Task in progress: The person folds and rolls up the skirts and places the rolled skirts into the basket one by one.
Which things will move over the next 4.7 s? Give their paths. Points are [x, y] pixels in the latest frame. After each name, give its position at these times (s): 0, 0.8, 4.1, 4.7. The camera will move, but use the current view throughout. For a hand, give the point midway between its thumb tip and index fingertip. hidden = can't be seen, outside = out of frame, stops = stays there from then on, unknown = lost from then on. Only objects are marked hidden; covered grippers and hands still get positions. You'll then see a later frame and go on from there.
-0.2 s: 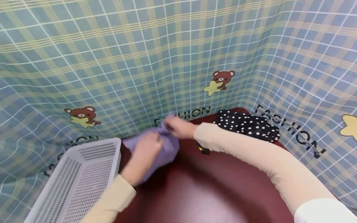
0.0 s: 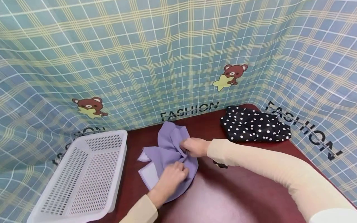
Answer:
purple skirt: [170, 158] [175, 161] [187, 170] [199, 162]
left hand: [184, 174] [163, 143] unknown
right hand: [189, 151] [183, 138] [212, 124] [217, 112]

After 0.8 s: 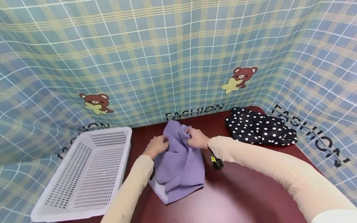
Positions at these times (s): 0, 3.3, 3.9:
purple skirt: [179, 161] [191, 170] [204, 163]
right hand: [188, 138] [217, 125] [223, 113]

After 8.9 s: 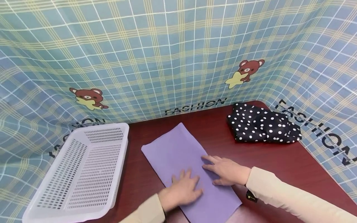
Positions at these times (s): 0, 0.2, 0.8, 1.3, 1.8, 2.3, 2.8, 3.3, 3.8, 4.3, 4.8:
purple skirt: [190, 170] [189, 171] [193, 160] [192, 158] [191, 154] [192, 154] [193, 153] [193, 153] [193, 152] [192, 151] [193, 149]
left hand: [198, 182] [199, 194] [194, 176] [195, 205] [197, 197] [196, 190] [202, 193] [194, 184] [199, 190] [201, 187] [199, 181]
right hand: [209, 175] [208, 176] [208, 170] [208, 203] [208, 192] [203, 194] [206, 186] [206, 181] stops

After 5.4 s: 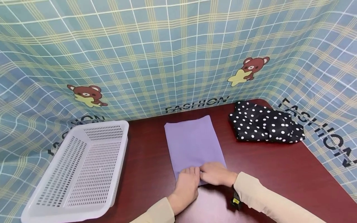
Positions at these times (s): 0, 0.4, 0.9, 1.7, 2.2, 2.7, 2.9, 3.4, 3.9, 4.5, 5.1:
purple skirt: [195, 151] [194, 150] [196, 153] [196, 158] [197, 161] [197, 164] [194, 164] [195, 167] [198, 169] stops
left hand: [196, 181] [196, 180] [195, 179] [193, 186] [194, 187] [196, 190] [197, 189] [194, 190] [195, 189] [193, 194] [201, 186]
right hand: [201, 178] [206, 176] [201, 177] [205, 178] [203, 188] [204, 190] [204, 184] [199, 183] unknown

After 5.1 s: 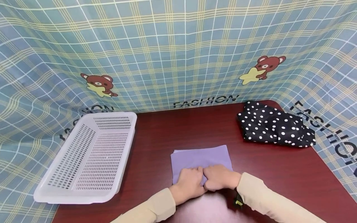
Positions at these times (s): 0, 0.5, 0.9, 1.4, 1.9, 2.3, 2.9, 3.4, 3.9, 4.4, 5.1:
purple skirt: [202, 167] [200, 165] [202, 169] [203, 172] [201, 176] [204, 178] [203, 177] [204, 179] stops
right hand: [208, 185] [210, 173] [209, 176] [210, 179] [206, 181] [208, 185] [209, 183] [207, 181] [207, 183] stops

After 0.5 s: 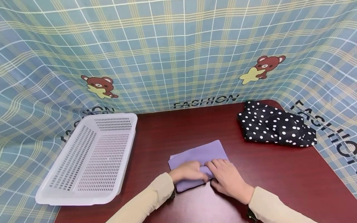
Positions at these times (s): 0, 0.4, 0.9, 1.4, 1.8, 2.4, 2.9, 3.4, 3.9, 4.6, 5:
purple skirt: [200, 165] [202, 169] [203, 172] [202, 176] [204, 178] [204, 177] [205, 179] [206, 178] [206, 179] [207, 181] [205, 178]
left hand: [205, 180] [205, 180] [206, 186] [206, 186] [202, 182] [202, 186] [204, 186] [203, 182] stops
right hand: [211, 173] [210, 177] [211, 180] [206, 181] [209, 186] [209, 183] [207, 181] [208, 184] [207, 183] [207, 185] [209, 180]

